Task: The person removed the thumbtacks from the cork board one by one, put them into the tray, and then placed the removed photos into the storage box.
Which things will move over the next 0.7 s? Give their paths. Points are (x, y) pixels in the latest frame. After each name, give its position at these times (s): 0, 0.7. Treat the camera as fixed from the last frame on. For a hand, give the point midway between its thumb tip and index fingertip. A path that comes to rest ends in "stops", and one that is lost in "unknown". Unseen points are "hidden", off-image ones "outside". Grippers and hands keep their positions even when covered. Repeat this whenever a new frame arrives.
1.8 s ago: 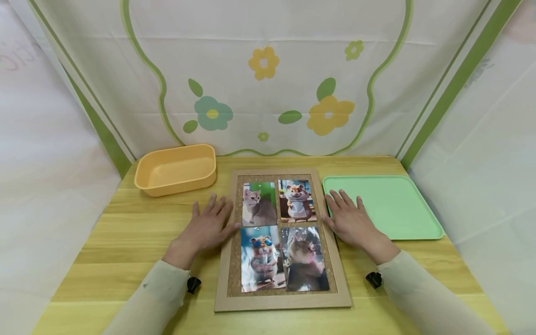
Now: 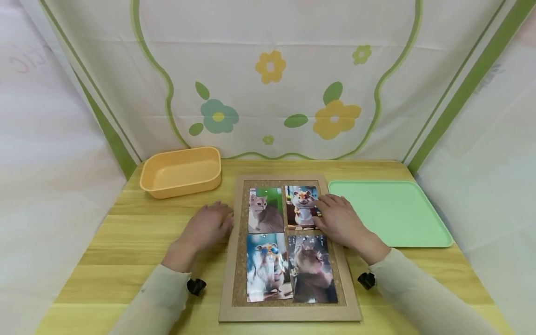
left hand: (231, 216) (181, 178)
right hand: (315, 210) (258, 199)

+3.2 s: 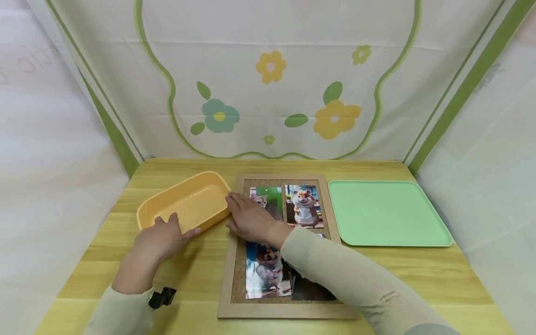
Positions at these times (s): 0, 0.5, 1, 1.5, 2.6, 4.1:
orange plastic storage box: (185, 206) (187, 217) (187, 219) (177, 234) (176, 237) (166, 237)
left hand: (183, 223) (175, 208) (184, 209) (174, 230) (179, 225) (253, 214)
right hand: (224, 211) (219, 218) (213, 229) (206, 232) (208, 232) (320, 206)

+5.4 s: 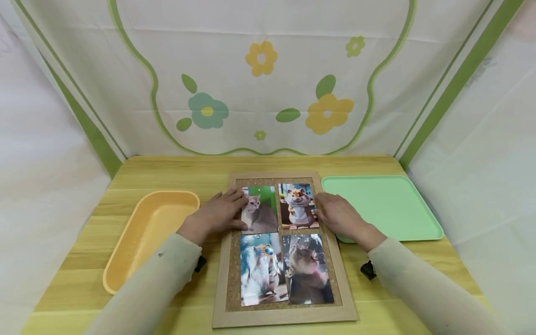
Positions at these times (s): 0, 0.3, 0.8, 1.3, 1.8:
right hand: (318, 212) (318, 211) (316, 206) (319, 207) (287, 184)

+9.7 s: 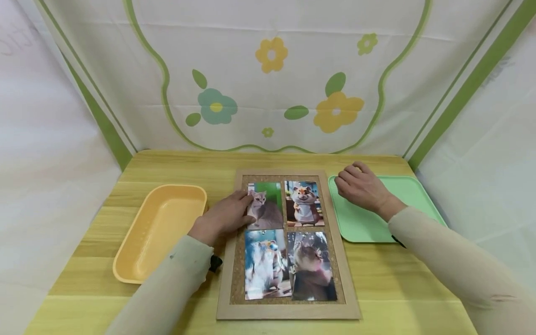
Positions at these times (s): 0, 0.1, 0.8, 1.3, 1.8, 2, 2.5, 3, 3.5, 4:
right hand: (343, 183) (349, 185) (365, 194) (363, 195) (360, 195) (360, 195) (366, 188) (367, 181) (350, 182) (318, 190)

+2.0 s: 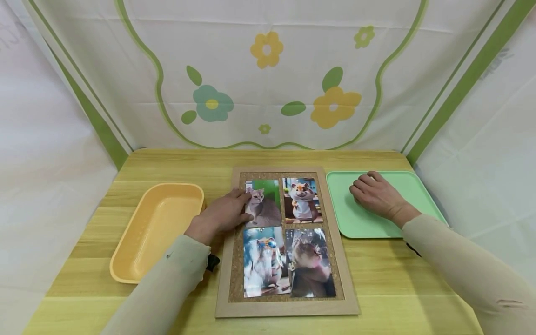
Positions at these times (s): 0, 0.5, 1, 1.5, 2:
right hand: (359, 191) (365, 184) (366, 177) (348, 178) (316, 186)

